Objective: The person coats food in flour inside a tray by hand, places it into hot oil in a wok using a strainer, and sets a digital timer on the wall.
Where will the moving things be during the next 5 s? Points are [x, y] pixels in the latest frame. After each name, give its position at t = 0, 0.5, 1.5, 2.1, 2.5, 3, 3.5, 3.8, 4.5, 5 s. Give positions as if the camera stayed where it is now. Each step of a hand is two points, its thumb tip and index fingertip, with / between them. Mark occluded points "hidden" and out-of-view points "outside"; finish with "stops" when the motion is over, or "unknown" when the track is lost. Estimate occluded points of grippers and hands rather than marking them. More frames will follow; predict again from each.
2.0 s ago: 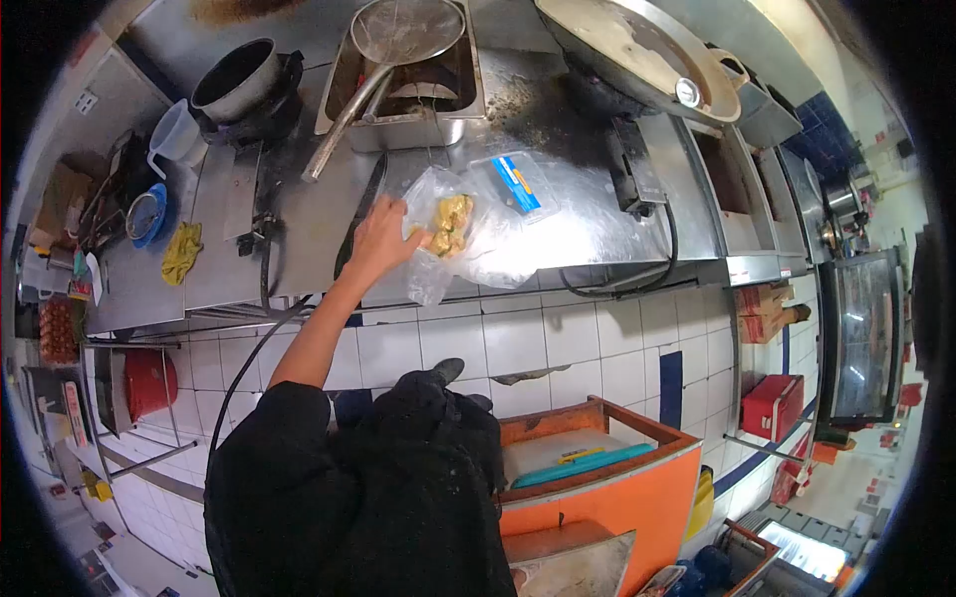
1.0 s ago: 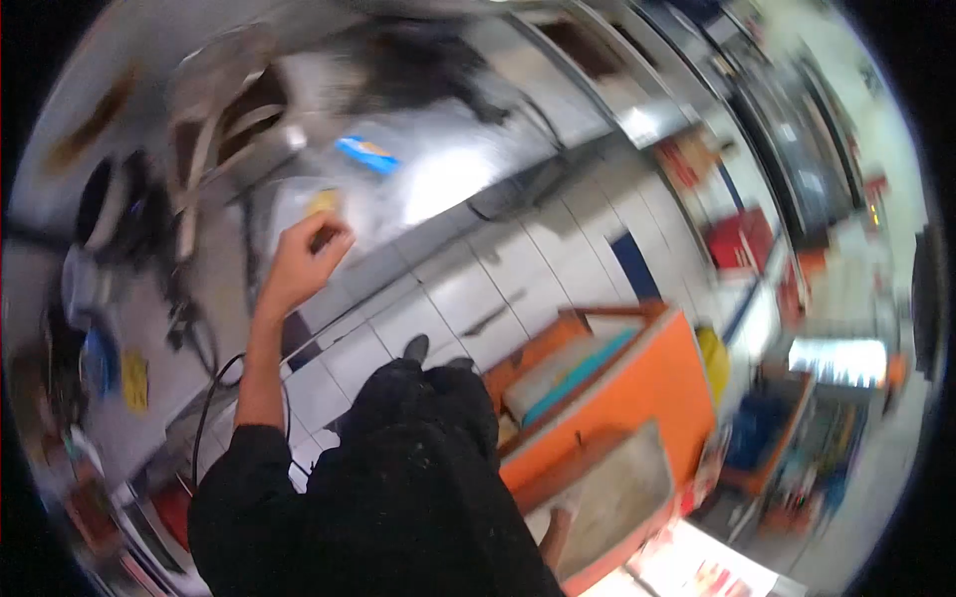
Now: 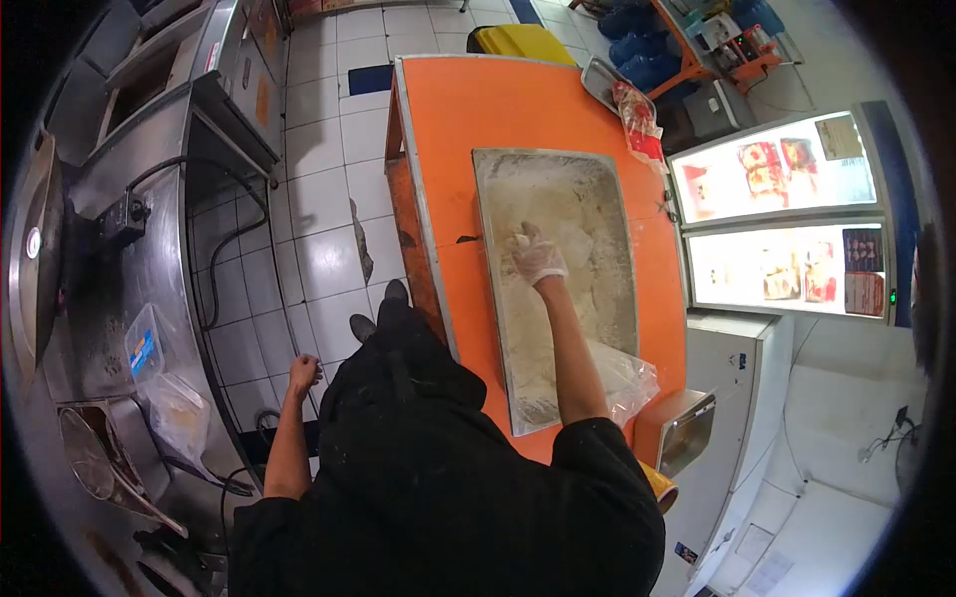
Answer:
flour-coated food pieces: [527, 239] [513, 258] hidden [519, 295] [511, 280] [510, 279] [513, 296] [507, 276] [515, 263] [522, 265]
right hand: [515, 238]/[527, 223] [498, 274]/[515, 236] [503, 296]/[505, 271] [502, 304]/[511, 267] [498, 282]/[534, 254] [506, 286]/[510, 262] [501, 317]/[519, 282] [497, 286]/[520, 252] [501, 269]/[528, 243] [508, 270]/[517, 256]

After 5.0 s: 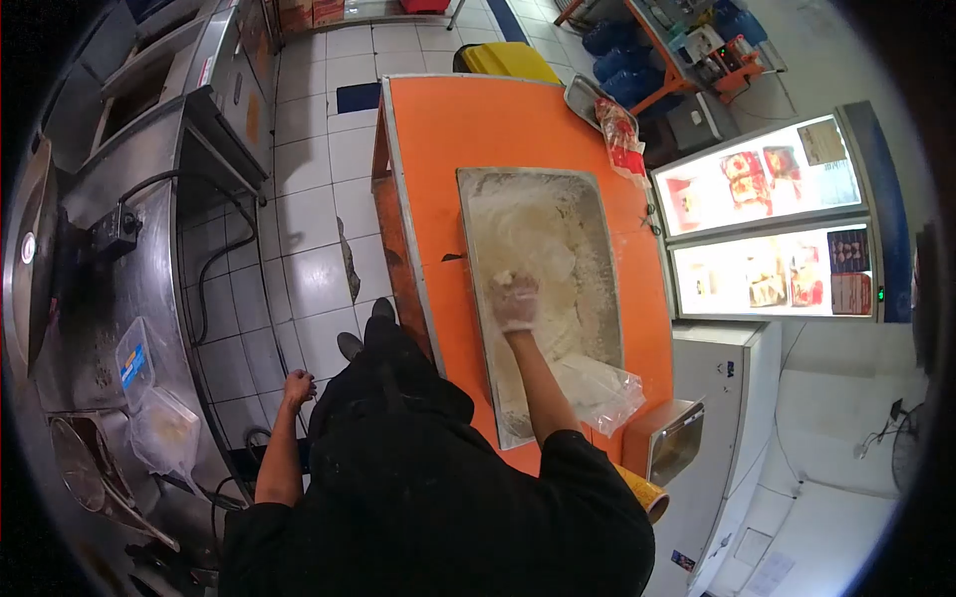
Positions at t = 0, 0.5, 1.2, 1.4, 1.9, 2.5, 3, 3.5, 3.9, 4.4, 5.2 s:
flour-coated food pieces: [506, 282] [504, 295] [507, 283] [515, 283] [534, 273] [498, 261] [495, 269] [501, 261] [495, 266] [498, 268] [521, 284]
right hand: [492, 287]/[501, 273] [542, 239]/[562, 226] [495, 286]/[503, 266] [504, 282]/[524, 263] [523, 264]/[541, 252] [489, 260]/[493, 253] [474, 286]/[484, 254] [493, 260]/[511, 238] [481, 276]/[484, 248] [478, 266]/[494, 241] [504, 271]/[529, 267]

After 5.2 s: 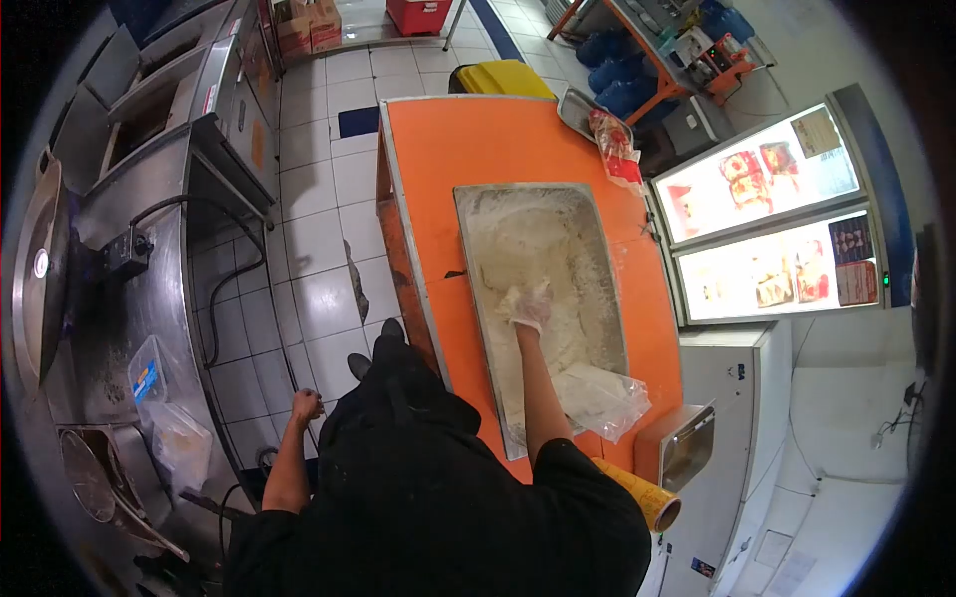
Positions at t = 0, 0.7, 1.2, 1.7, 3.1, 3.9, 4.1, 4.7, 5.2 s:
flour-coated food pieces: [523, 297] [504, 295] [502, 284] [497, 288] [493, 281] [505, 271] [492, 262] [500, 280] [511, 281]
right hand: [505, 285]/[529, 280] [489, 299]/[506, 270] [485, 283]/[511, 260] [482, 284]/[484, 270] [478, 291]/[476, 265] [488, 278]/[508, 247] [477, 273]/[478, 247] [485, 276]/[494, 260] [494, 294]/[527, 269]

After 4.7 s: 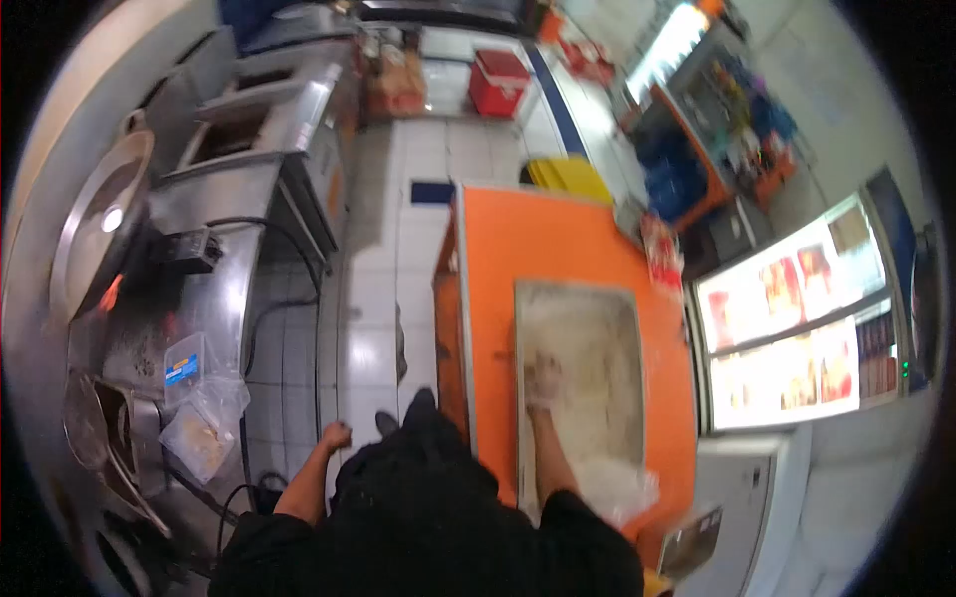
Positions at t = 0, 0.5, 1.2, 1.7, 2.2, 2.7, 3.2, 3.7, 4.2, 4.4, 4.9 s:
flour-coated food pieces: [541, 369] [551, 371] [550, 348] [536, 362] [532, 364] [549, 383] [540, 369] [541, 366] [542, 362] [542, 361] [540, 369]
left hand: [349, 429]/[346, 428] [351, 433]/[352, 435] [351, 429]/[351, 431] [352, 428]/[352, 430] [358, 425]/[357, 427] [353, 427]/[354, 428] [352, 431]/[353, 434] [345, 443]/[342, 446] stops
right hand: [528, 363]/[539, 350] [533, 380]/[567, 362] [542, 338]/[558, 328] [526, 380]/[528, 349] [519, 376]/[521, 357] [546, 382]/[567, 366] [523, 369]/[526, 354] [516, 369]/[522, 350] [515, 375]/[519, 356] [509, 374]/[511, 353] [512, 385]/[507, 363]

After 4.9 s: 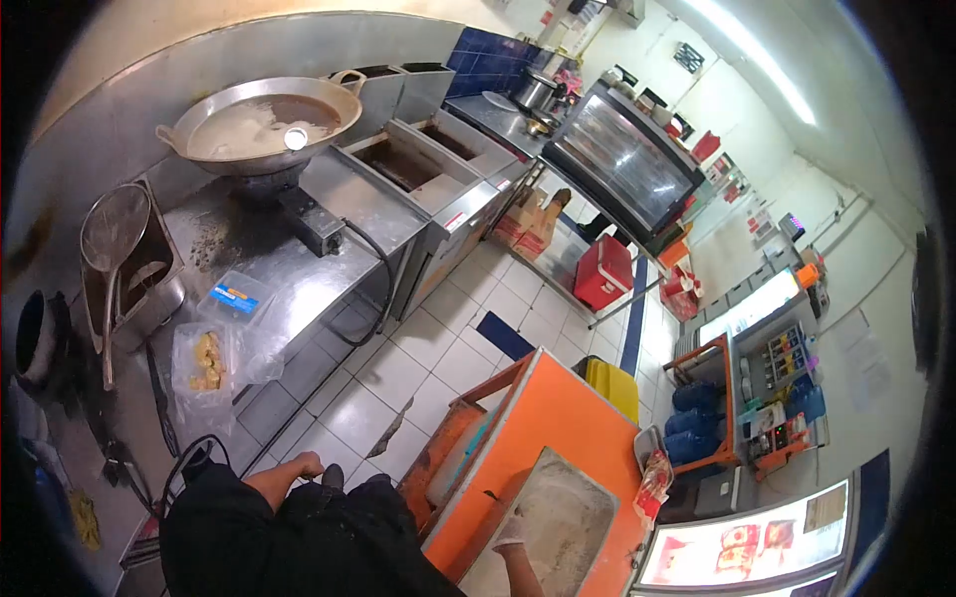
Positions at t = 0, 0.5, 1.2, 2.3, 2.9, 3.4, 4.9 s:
right hand: [486, 520]/[494, 502] [506, 519]/[521, 508] [505, 525]/[516, 519] [490, 533]/[505, 515] [526, 518]/[535, 514] [504, 507]/[525, 500] [501, 523]/[516, 520]

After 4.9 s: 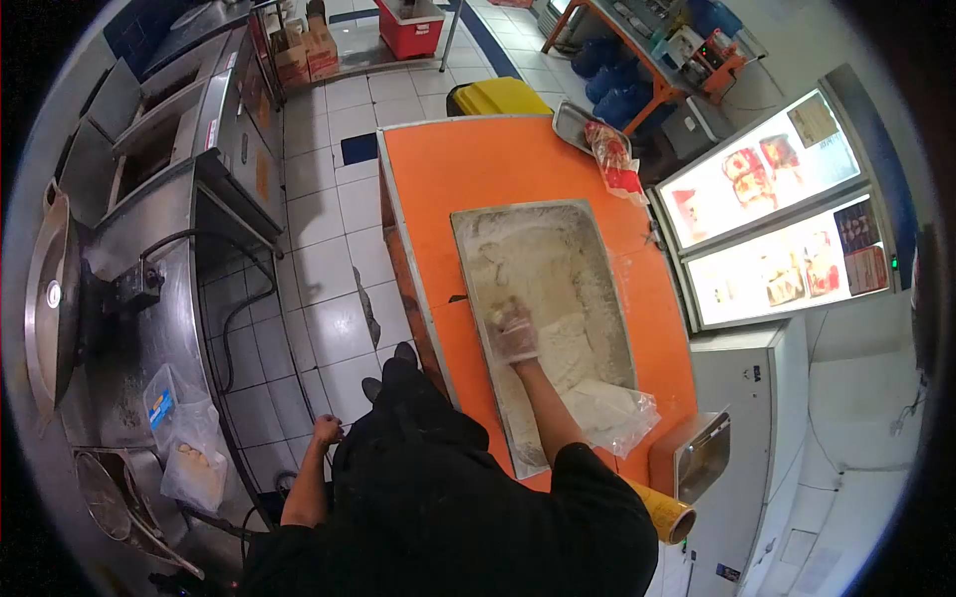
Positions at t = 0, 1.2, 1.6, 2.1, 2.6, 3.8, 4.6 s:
flour-coated food pieces: [503, 316] [493, 280] [510, 304] [491, 284] [501, 323] [500, 313] [509, 296]
right hand: [490, 319]/[502, 301] [481, 286]/[485, 266] [492, 314]/[504, 290] [488, 283]/[496, 264] [492, 339]/[505, 305] [484, 327]/[508, 292] [502, 292]/[504, 279]

